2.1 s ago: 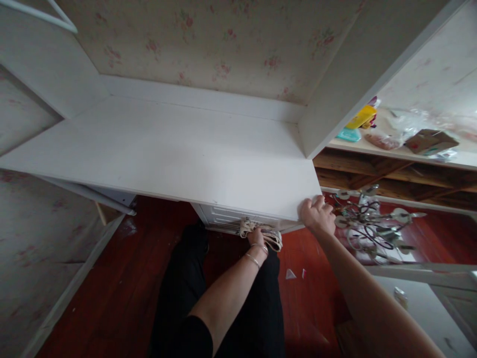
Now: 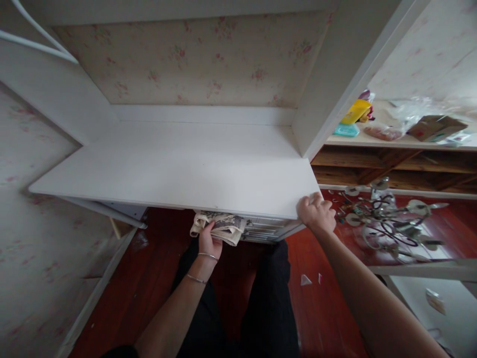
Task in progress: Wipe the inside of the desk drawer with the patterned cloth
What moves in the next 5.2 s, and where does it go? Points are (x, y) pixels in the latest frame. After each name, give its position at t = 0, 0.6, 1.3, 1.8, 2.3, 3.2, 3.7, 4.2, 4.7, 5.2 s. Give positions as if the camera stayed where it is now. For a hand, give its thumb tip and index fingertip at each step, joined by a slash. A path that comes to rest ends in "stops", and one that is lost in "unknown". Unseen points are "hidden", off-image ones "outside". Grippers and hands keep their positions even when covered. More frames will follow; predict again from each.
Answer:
cream patterned cloth: (220, 227) (228, 230) (237, 232) (230, 227) (225, 227) (216, 226) (164, 195) (213, 171) stops

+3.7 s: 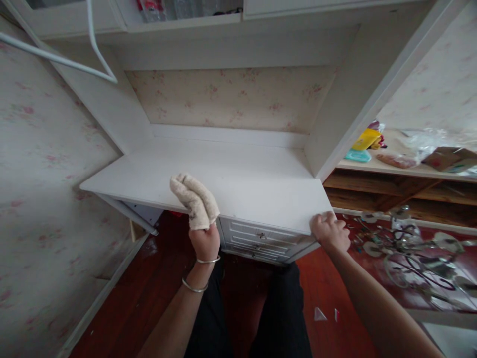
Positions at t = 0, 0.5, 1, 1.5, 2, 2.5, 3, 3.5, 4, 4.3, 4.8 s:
cream patterned cloth: (195, 199) (233, 184) stops
left hand: (212, 215)/(202, 203) (243, 199)/(248, 188) (229, 203)/(241, 191) (200, 196)/(199, 190) stops

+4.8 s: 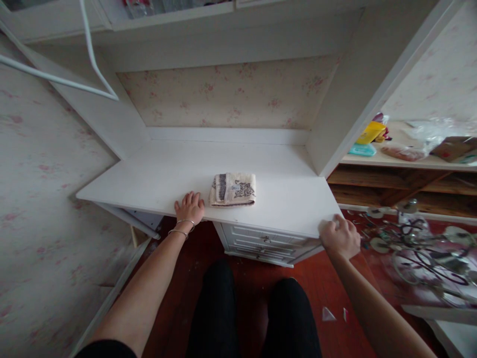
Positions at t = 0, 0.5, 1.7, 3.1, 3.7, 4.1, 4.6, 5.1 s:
wooden drawer with white front: (266, 237) (266, 237) (266, 237) (266, 237) (266, 237) (266, 237) (265, 241) (274, 269)
right hand: (334, 222)/(337, 215) (334, 222)/(338, 215) (334, 222)/(337, 214) (334, 222)/(337, 215) (335, 223)/(337, 215) (335, 223)/(337, 215) (335, 223)/(337, 215) (333, 231)/(332, 224)

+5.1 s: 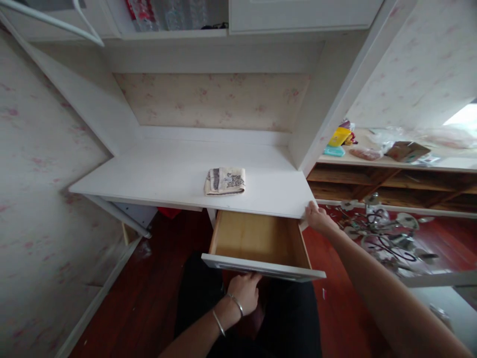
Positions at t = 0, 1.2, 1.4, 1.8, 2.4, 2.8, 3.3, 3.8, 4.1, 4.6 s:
cream patterned cloth: (225, 181) (233, 191) (239, 205) (236, 241) (239, 243) (238, 236) (272, 240) (275, 277) (273, 284) (234, 272)
wooden drawer with white front: (261, 246) (261, 277) (259, 272) stops
left hand: (257, 290)/(263, 278) (223, 318)/(235, 313) (219, 305)/(230, 301) (221, 309)/(231, 303) (222, 310)/(231, 299) (221, 309)/(230, 301) (222, 307)/(229, 303) (220, 310)/(229, 306) stops
right hand: (306, 211)/(307, 207) (243, 203)/(237, 199) (250, 220)/(242, 213) (246, 255)/(238, 248) (224, 250)/(222, 240) (223, 236)/(223, 226) (264, 242)/(265, 229) (276, 297)/(266, 266) (266, 305)/(262, 273) (216, 285)/(222, 262)

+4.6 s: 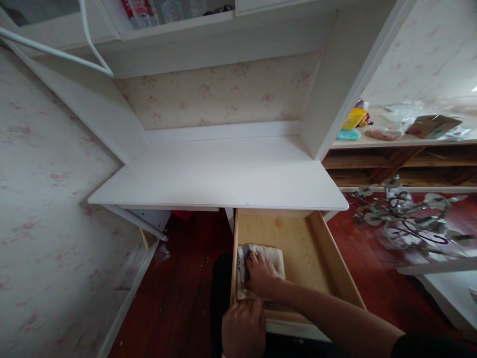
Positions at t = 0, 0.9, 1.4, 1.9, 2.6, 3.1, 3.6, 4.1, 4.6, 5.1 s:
cream patterned cloth: (260, 271) (296, 234) (306, 280) (267, 274) (265, 232) (298, 240) (303, 277) (260, 272) (262, 232) (296, 239)
right hand: (246, 285)/(247, 261) (292, 243)/(288, 229) (313, 299)/(299, 274) (260, 294)/(256, 270) (260, 238)/(256, 228) (299, 252)/(290, 238) (302, 291)/(291, 267) (249, 282)/(246, 266) (256, 240)/(250, 228) (294, 250)/(289, 235)

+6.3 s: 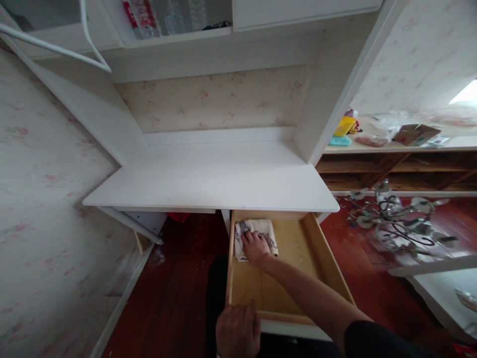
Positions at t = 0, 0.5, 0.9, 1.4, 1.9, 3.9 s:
cream patterned cloth: (256, 240) (255, 236) (255, 238) (256, 241) (250, 234) (308, 246)
right hand: (245, 249)/(242, 238) (262, 251)/(251, 236) (262, 248)/(251, 236) (259, 242)/(249, 238) (246, 234)/(245, 237) (312, 239)/(312, 243)

